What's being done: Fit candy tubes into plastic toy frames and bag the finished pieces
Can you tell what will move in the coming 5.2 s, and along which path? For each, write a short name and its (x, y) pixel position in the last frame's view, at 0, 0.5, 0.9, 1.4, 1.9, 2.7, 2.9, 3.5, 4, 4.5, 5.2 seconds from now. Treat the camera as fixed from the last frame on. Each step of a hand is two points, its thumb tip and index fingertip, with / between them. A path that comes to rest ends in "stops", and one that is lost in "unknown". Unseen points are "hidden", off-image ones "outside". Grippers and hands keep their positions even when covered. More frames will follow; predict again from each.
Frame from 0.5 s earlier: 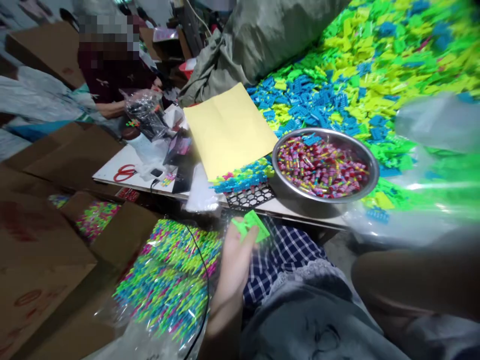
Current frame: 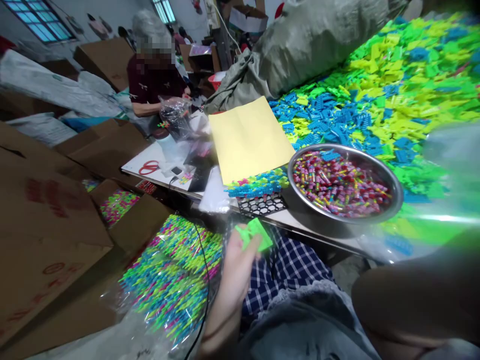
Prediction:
green plastic toy frame: (254, 235) (245, 232) (256, 232) (264, 233) (265, 237) (265, 235) (267, 237) (268, 239) (270, 238) (276, 241) (280, 246)
pink-labelled candy tube: hidden hidden (278, 231) (281, 235) (283, 239) (284, 229) (286, 230) (287, 228) (290, 224) (289, 227) (298, 232)
left hand: (260, 234)/(253, 229) (254, 231)/(247, 228) (264, 231)/(260, 229) (272, 232)/(274, 230) (276, 236)/(272, 238) (275, 234)/(271, 233) (277, 238)/(268, 228) (279, 241)/(266, 232) (283, 240)/(270, 233) (286, 244)/(280, 235) (292, 250)/(284, 244)

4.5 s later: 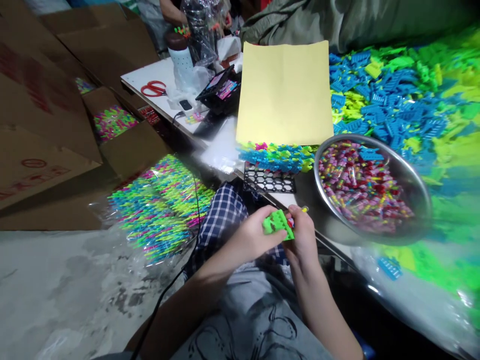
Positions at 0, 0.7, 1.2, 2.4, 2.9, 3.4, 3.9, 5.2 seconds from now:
green plastic toy frame: (278, 224) (283, 232) (277, 231) (277, 226) (282, 233) (279, 242) (281, 236) (278, 228)
pink-labelled candy tube: (296, 215) (309, 225) (310, 226) (301, 224) (308, 228) (312, 241) (307, 231) (293, 209)
left hand: (290, 232)/(285, 220) (297, 242)/(288, 231) (294, 242)/(287, 236) (289, 230)/(280, 208) (294, 235)/(286, 217) (293, 246)/(287, 231) (294, 238)/(288, 226) (285, 228)/(285, 234)
right hand: (288, 207)/(289, 217) (297, 213)/(298, 225) (299, 215)/(300, 233) (298, 227)/(295, 221) (306, 233)/(302, 226) (300, 245)/(303, 239) (307, 232)/(300, 232) (289, 202)/(288, 219)

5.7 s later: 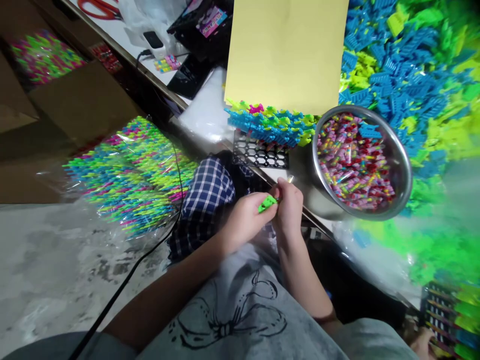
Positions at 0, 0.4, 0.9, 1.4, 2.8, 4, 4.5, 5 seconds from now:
green plastic toy frame: (268, 204) (269, 205) (267, 200) (269, 204) (260, 241) (274, 225) (282, 234) (283, 240)
pink-labelled candy tube: (286, 186) (285, 193) (305, 195) (306, 196) (295, 237) (306, 237) (318, 239) (316, 246)
left hand: (276, 206)/(273, 208) (279, 205)/(274, 205) (277, 194)/(277, 193) (280, 197)/(278, 199) (268, 233)/(262, 244) (270, 204)/(271, 214) (279, 209)/(280, 219) unknown
right hand: (280, 179)/(278, 197) (289, 176)/(281, 190) (305, 182)/(296, 196) (304, 181)/(296, 196) (292, 236)/(259, 225) (307, 228)/(281, 220) (311, 226)/(292, 229) (313, 234)/(292, 235)

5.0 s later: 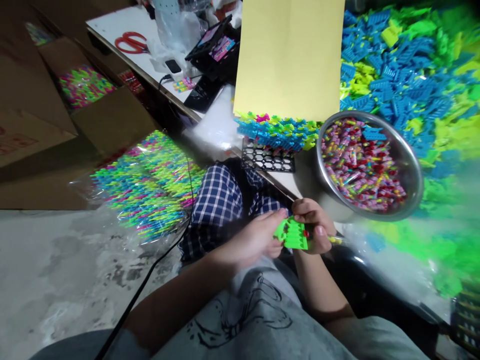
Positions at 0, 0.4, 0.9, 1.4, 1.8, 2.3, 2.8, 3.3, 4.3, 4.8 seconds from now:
green plastic toy frame: (292, 234) (294, 249) (287, 235) (263, 217) (237, 192) (268, 167) (260, 146) (257, 148) (254, 142) (255, 140)
pink-labelled candy tube: (324, 238) (330, 251) (313, 233) (284, 217) (258, 201) (267, 185) hidden hidden hidden hidden
right hand: (320, 227)/(300, 230) (329, 239)/(305, 241) (337, 222)/(317, 228) (289, 199)/(290, 214) (258, 206)/(256, 199) (262, 192)/(263, 188) (258, 158)/(258, 156) (256, 158)/(256, 158) (258, 152)/(254, 160) (267, 156)/(263, 156)

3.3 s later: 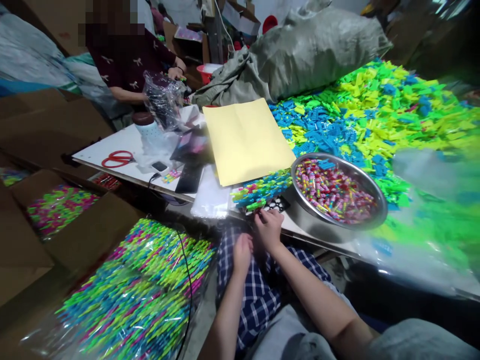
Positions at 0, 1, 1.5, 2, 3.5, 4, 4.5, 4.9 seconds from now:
yellow plastic toy frame: hidden hidden hidden hidden hidden hidden (333, 191) (293, 232)
pink-labelled candy tube: hidden hidden hidden hidden hidden hidden (355, 181) (323, 225)
right hand: (258, 214)/(257, 214) (257, 209)/(256, 217) (267, 210)/(263, 211) (270, 202)/(267, 202) (361, 143)/(365, 142) (354, 143)/(357, 139) (345, 183)/(337, 177) (325, 236)/(312, 216)

